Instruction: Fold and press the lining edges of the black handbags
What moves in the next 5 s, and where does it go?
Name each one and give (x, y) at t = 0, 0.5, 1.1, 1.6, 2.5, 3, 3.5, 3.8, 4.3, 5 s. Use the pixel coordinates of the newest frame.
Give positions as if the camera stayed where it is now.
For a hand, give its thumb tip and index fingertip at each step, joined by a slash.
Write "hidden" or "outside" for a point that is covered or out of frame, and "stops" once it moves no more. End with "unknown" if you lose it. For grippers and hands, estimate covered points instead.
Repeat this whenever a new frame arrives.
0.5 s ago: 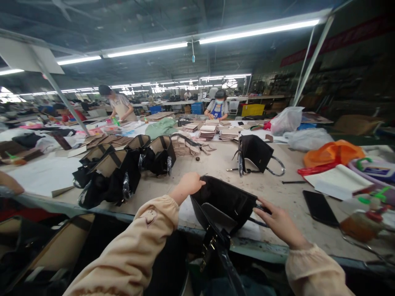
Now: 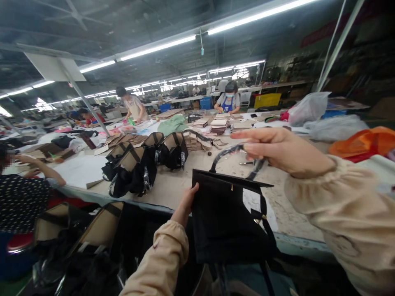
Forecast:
black handbag: (230, 218) (216, 219) (219, 227) (222, 225) (227, 224) (227, 218) (232, 200) (231, 204) (223, 213) (222, 213)
left hand: (199, 183)/(204, 188) (183, 193)/(195, 194) (194, 197)/(195, 197) (195, 199)/(197, 198) (202, 206)/(199, 198) (197, 223)/(206, 218) (214, 222)/(222, 219) (224, 236)/(229, 238) (204, 235)/(209, 239) (204, 239)/(207, 242)
right hand: (245, 150)/(233, 138) (211, 156)/(208, 154) (219, 169)/(215, 166) (240, 233)/(230, 219) (255, 257)/(250, 257) (250, 257)/(250, 246) (255, 240)/(250, 230) (244, 233)/(241, 238) (254, 253)/(248, 256) (257, 253)/(253, 246)

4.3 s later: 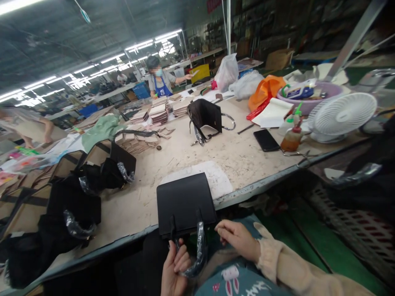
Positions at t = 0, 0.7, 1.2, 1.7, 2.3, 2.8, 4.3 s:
black handbag: (186, 206) (184, 208) (186, 207) (188, 210) (189, 210) (190, 213) (189, 206)
left hand: (173, 242)/(179, 243) (172, 249)/(175, 250) (172, 249)/(176, 249) (171, 251)/(174, 252) (171, 249)/(176, 251) (170, 249)/(179, 253) (207, 263)/(206, 263)
right hand: (217, 229)/(216, 233) (217, 230)/(214, 224) (209, 232)/(211, 232) (220, 215)/(208, 208) (221, 220)/(217, 221) (215, 239)/(225, 241) (212, 240)/(191, 240)

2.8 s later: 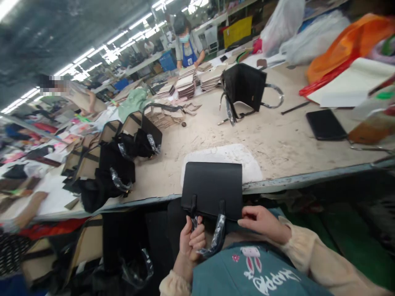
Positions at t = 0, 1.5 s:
left hand: (190, 217)/(198, 222) (229, 241)/(226, 240)
right hand: (237, 221)/(246, 225) (238, 223)/(216, 218)

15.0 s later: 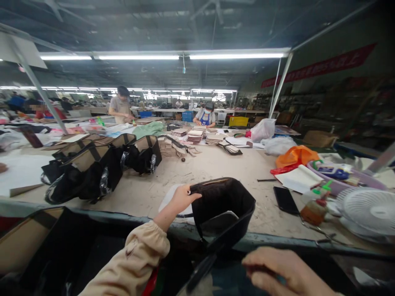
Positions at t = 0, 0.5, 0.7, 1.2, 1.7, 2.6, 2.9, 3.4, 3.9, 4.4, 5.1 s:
black handbag: (222, 212) (223, 209) (225, 206) (224, 203) (224, 204) (224, 205) (228, 203) (228, 203) (227, 203) (226, 203) (230, 203)
left hand: (200, 195)/(200, 189) (208, 193)/(208, 187) (210, 191)/(210, 187) (210, 190)/(211, 186) (210, 189)/(211, 187) (212, 187)/(211, 189) (212, 186)/(211, 189) (213, 187)/(210, 190) (213, 187)/(211, 190) (213, 186)/(214, 188) (218, 184)/(211, 192)
right hand: (253, 280)/(243, 274) (221, 191)/(217, 186) (221, 187)/(219, 186) (220, 183)/(222, 189) (219, 182)/(221, 187) (220, 183)/(225, 187) (229, 182)/(230, 186) (228, 180)/(231, 185) (228, 180)/(231, 184) (228, 178)/(230, 183) (234, 179)/(236, 182)

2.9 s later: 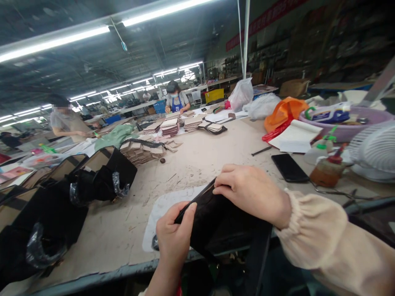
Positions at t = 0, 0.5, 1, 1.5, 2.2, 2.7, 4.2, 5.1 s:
black handbag: (225, 224) (225, 224) (224, 224) (222, 225) (227, 221) (227, 221) (234, 218) (237, 220)
left hand: (194, 204)/(194, 207) (195, 206)/(194, 208) (195, 206)/(194, 209) (196, 203)/(199, 203) (202, 196)/(195, 211) (203, 197)/(197, 213) (218, 184)/(209, 196) (218, 184)/(211, 197)
right hand: (216, 187)/(220, 191) (214, 184)/(222, 188) (214, 183)/(222, 187) (214, 181)/(220, 186) (223, 178)/(228, 182) (221, 176)/(226, 180) (237, 177)/(232, 165) (238, 178)/(235, 169)

